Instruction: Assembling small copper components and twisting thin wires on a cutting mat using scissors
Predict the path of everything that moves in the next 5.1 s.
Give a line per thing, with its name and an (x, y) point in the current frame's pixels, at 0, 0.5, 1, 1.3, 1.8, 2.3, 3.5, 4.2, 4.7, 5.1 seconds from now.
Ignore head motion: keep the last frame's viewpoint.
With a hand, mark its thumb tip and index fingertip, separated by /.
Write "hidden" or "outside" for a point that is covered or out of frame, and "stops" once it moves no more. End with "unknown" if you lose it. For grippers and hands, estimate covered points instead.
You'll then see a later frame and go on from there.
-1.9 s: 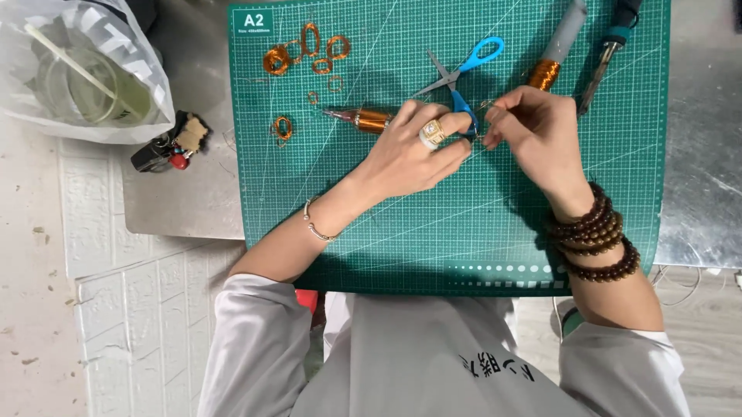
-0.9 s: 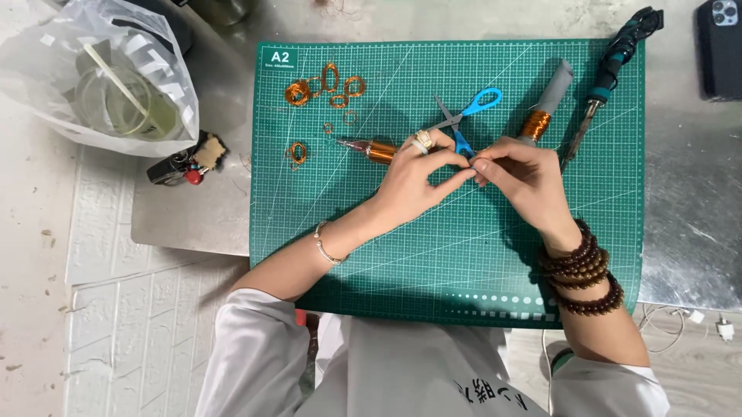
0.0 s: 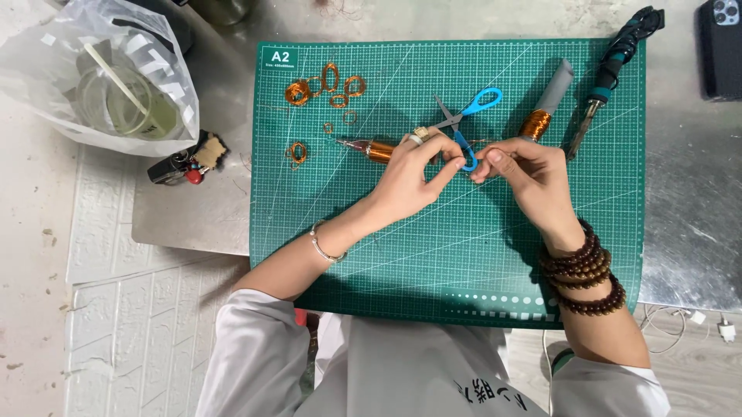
right hand: (486, 152)/(474, 157) (471, 165)/(467, 159) (475, 159)/(470, 160) (471, 163)/(470, 162) (465, 166)/(467, 161) (474, 165)/(476, 171) (474, 166)/(466, 168) (472, 161)/(473, 161) stops

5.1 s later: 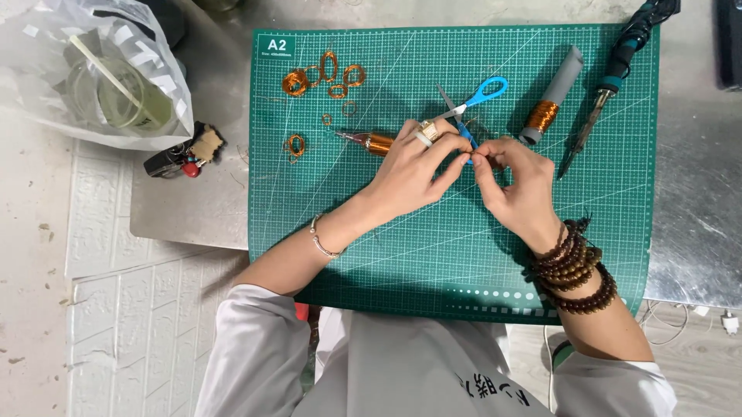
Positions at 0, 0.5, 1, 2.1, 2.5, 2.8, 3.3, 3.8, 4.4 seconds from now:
small copper coil with thin wire: (471, 154) (468, 152) (470, 150) (470, 145) (471, 148) (474, 145) (476, 156) (481, 164) (483, 165)
left hand: (465, 156)/(469, 151) (463, 155)/(467, 151) (462, 153)/(464, 158) (460, 148)/(467, 146) (462, 152)/(467, 147) (471, 151)/(472, 144) (469, 163)/(467, 159) (469, 172)/(467, 172) (468, 174)/(476, 175)
right hand: (477, 152)/(477, 155) (474, 153)/(474, 156) (480, 148)/(474, 147) (479, 149)/(474, 146) (479, 149)/(478, 144) (478, 148)/(477, 144) (488, 144)/(482, 147) (500, 136)/(491, 136) (502, 133)/(495, 134)

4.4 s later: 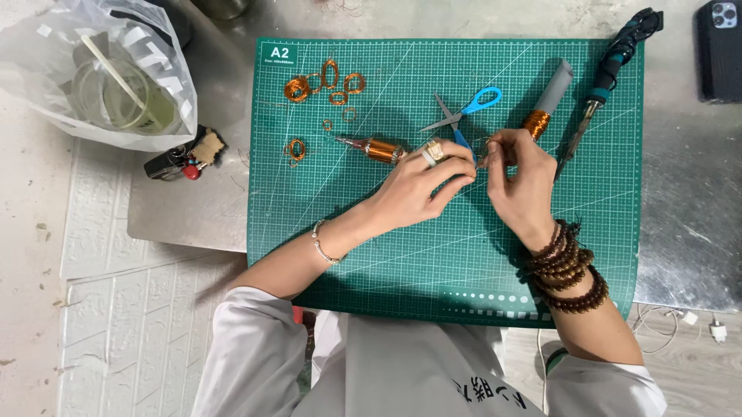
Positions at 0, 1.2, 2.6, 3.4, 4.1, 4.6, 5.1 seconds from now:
small copper coil with thin wire: (479, 170) (472, 174) (475, 158) (470, 163) (467, 159) (473, 159) (467, 146)
left hand: (465, 178)/(473, 179) (462, 176)/(471, 177) (462, 163)/(462, 155) (467, 169)/(467, 160) (459, 158)/(467, 152) (462, 165)/(475, 156) (458, 155)/(470, 139)
right hand: (497, 139)/(490, 141) (506, 143)/(497, 145) (483, 157)/(481, 157) (475, 161)/(476, 163) (471, 159)/(470, 162) (474, 149)/(484, 163) (482, 147)/(491, 163)

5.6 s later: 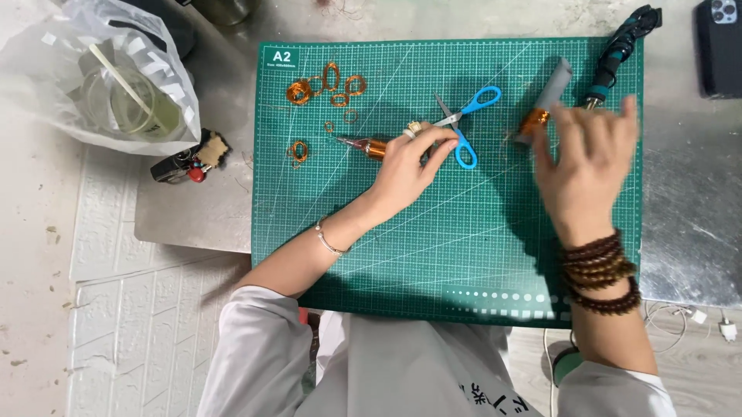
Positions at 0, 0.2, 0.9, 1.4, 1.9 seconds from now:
right hand: (536, 120)/(553, 107) (608, 108)/(607, 114) (526, 160)/(531, 157) (517, 128)/(517, 133) (501, 148)/(501, 152)

